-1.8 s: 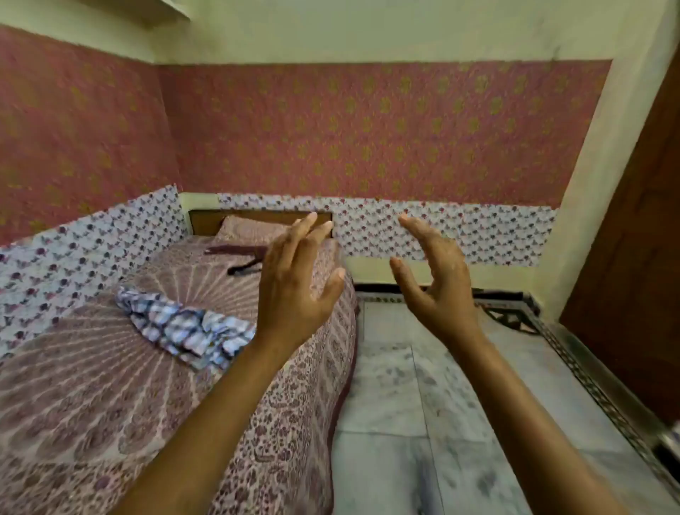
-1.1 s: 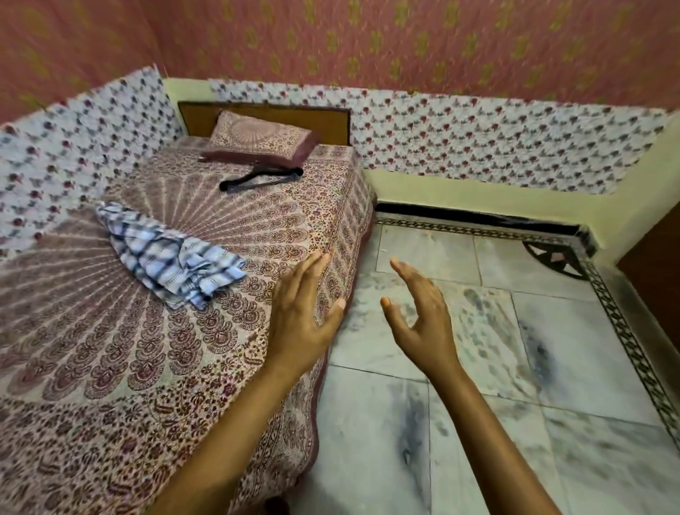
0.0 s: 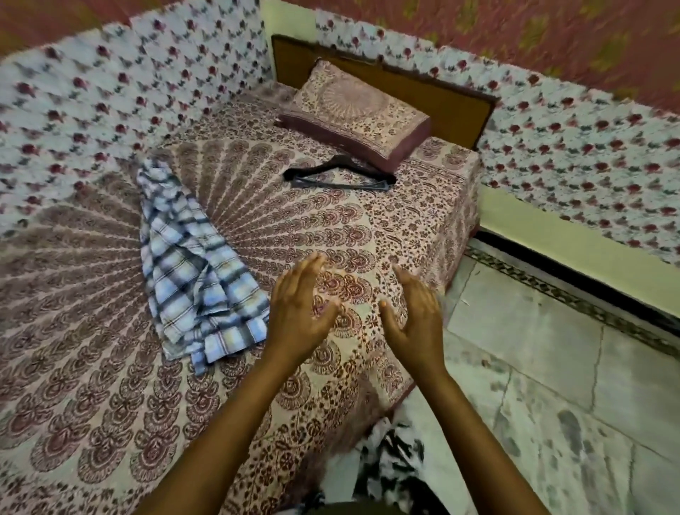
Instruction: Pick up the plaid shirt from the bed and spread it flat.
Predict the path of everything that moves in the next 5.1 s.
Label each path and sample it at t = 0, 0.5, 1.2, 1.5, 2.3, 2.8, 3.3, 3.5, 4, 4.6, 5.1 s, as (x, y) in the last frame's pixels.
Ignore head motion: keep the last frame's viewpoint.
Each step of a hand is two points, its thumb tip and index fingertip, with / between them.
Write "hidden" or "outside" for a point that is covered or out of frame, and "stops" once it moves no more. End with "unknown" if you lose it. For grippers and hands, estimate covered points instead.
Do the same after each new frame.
blue plaid shirt: (194, 274) (194, 274) (194, 274) (194, 274) (198, 249) (198, 254) (197, 248) (196, 246) (174, 193) (133, 79) outside
left hand: (337, 296)/(320, 253) (296, 202)/(272, 183) (192, 189)/(178, 187) (178, 192)/(166, 195) (181, 200)/(178, 190) (161, 188)/(163, 190) (162, 192)/(165, 189) (169, 186)/(169, 185) (122, 135)/(121, 134) outside unknown
right hand: (381, 299)/(392, 266) (335, 200)/(332, 172) (232, 180)/(226, 160) (215, 184)/(208, 167) (187, 175)/(186, 174) (202, 176)/(201, 176) (186, 174)/(188, 181) (180, 181)/(189, 181) (179, 105)/(180, 104) outside outside

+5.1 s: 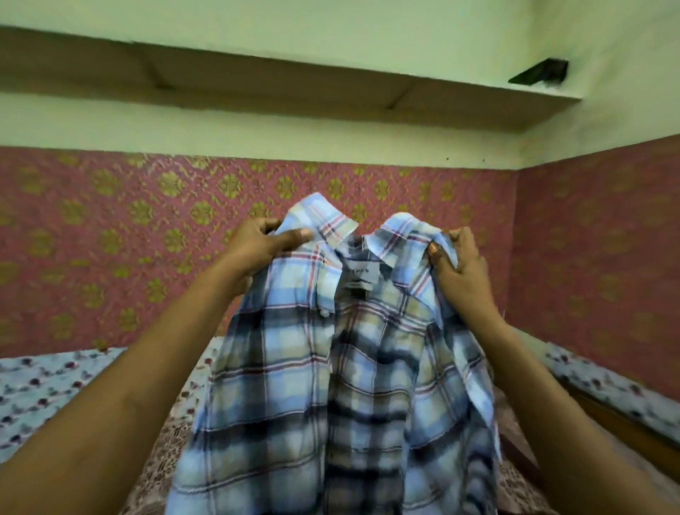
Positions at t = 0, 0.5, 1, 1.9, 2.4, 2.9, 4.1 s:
blue plaid shirt: (345, 382) (360, 409) (361, 462) outside outside outside outside
left hand: (310, 233)/(303, 232) (321, 275)/(315, 278) (344, 355)/(332, 369) outside outside outside outside
right hand: (432, 241)/(440, 241) (416, 286)/(425, 288) (394, 371)/(402, 371) outside outside outside outside

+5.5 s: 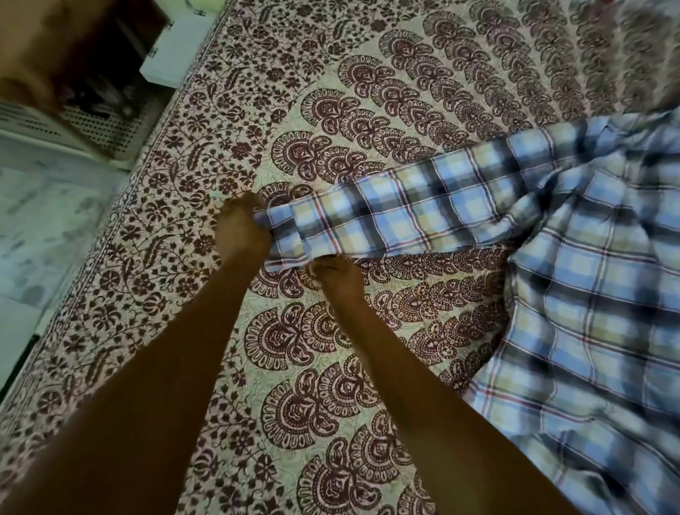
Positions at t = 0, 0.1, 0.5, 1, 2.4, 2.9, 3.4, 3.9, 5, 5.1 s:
blue plaid shirt: (595, 281) (590, 283) outside outside outside (674, 378) (662, 359) (585, 292) (626, 356) (626, 356)
left hand: (259, 224)/(260, 207) (289, 233)/(295, 223) (343, 278)/(343, 261) (484, 427)/(496, 369) (397, 452)/(404, 448) (401, 474)/(400, 451) unknown
right hand: (307, 267)/(305, 272) (333, 277)/(330, 275) (474, 340)/(469, 324) outside/(609, 487) outside outside (485, 346)/(477, 342) (404, 272)/(397, 249) (494, 351)/(490, 318) (542, 368)/(538, 337)

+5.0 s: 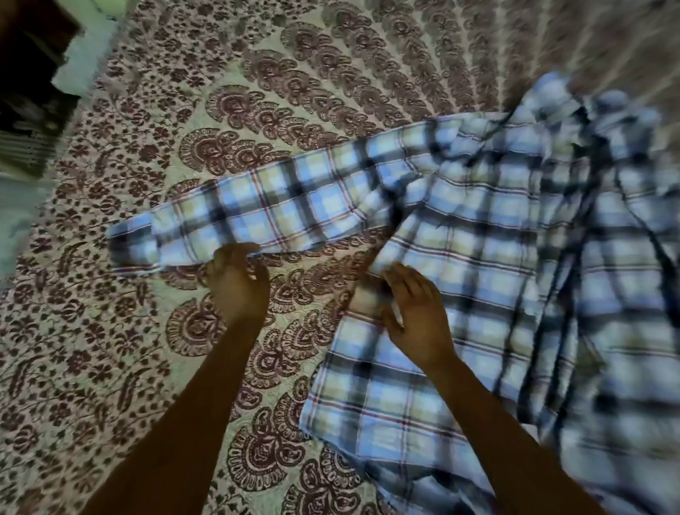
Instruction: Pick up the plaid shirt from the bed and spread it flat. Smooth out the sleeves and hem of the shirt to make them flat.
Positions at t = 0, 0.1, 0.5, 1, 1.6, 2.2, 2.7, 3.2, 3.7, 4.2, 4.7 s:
blue plaid shirt: (510, 292) (510, 292) (510, 292) (510, 292) (504, 286) (520, 270) (546, 284) (575, 283) (598, 297) (575, 286) (534, 253)
left hand: (258, 262)/(259, 251) (321, 273)/(322, 264) (444, 333)/(438, 302) (625, 298)/(609, 283) (526, 289)/(541, 282) (598, 426)/(557, 404) outside outside outside outside outside
right hand: (385, 307)/(386, 280) (425, 315)/(428, 290) (553, 358)/(556, 330) (673, 357)/outside (664, 375)/(665, 363) outside outside outside outside outside outside

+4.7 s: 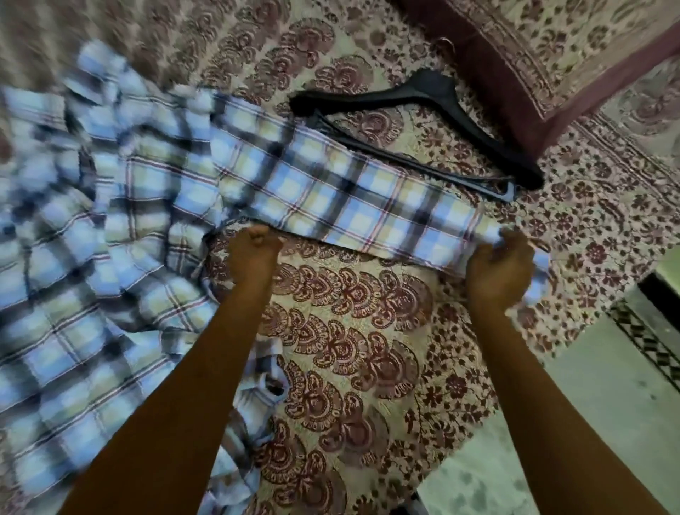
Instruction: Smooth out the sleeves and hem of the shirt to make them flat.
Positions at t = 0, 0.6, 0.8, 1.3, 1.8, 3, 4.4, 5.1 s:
blue plaid shirt: (112, 271) (162, 250) (162, 250) (149, 226) (139, 243) (133, 297) (151, 328) (160, 328)
left hand: (280, 238)/(276, 229) (75, 161)/(87, 168) (27, 156)/(31, 147) (22, 139)/(3, 131) (72, 170)/(62, 159) (202, 341)/(186, 326) (222, 472)/(217, 478) (257, 471)/(234, 497)
right hand: (490, 244)/(504, 234) (226, 130)/(227, 123) (206, 110)/(223, 98) (190, 56)/(201, 53) (136, 156)/(156, 146) (244, 346)/(257, 333) (379, 398)/(383, 358) (411, 389)/(417, 358)

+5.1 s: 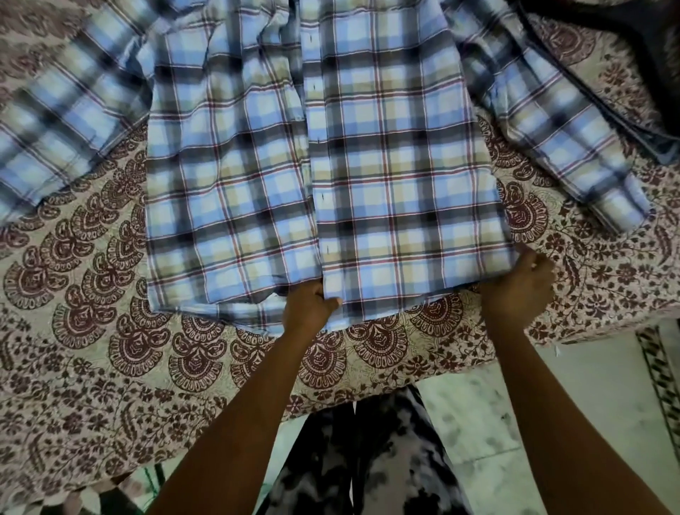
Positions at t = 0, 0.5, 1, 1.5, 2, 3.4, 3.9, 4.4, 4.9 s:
blue plaid shirt: (313, 138) (309, 144) (303, 146) (297, 142) (304, 131) (311, 141) (298, 136) stops
left hand: (341, 298)/(326, 304) (241, 320)/(239, 298) (170, 299)/(174, 289) (153, 319)/(156, 305) (170, 267)/(171, 265) (320, 283)/(299, 291) (349, 185)/(348, 191) (472, 135)/(453, 116) outside
right hand: (507, 278)/(524, 254) (328, 320)/(319, 294) (318, 305)/(314, 288) (301, 345)/(293, 326) (315, 250)/(313, 253) (379, 306)/(372, 302) (463, 191)/(458, 193) (520, 178)/(523, 146) (624, 91)/(648, 77)

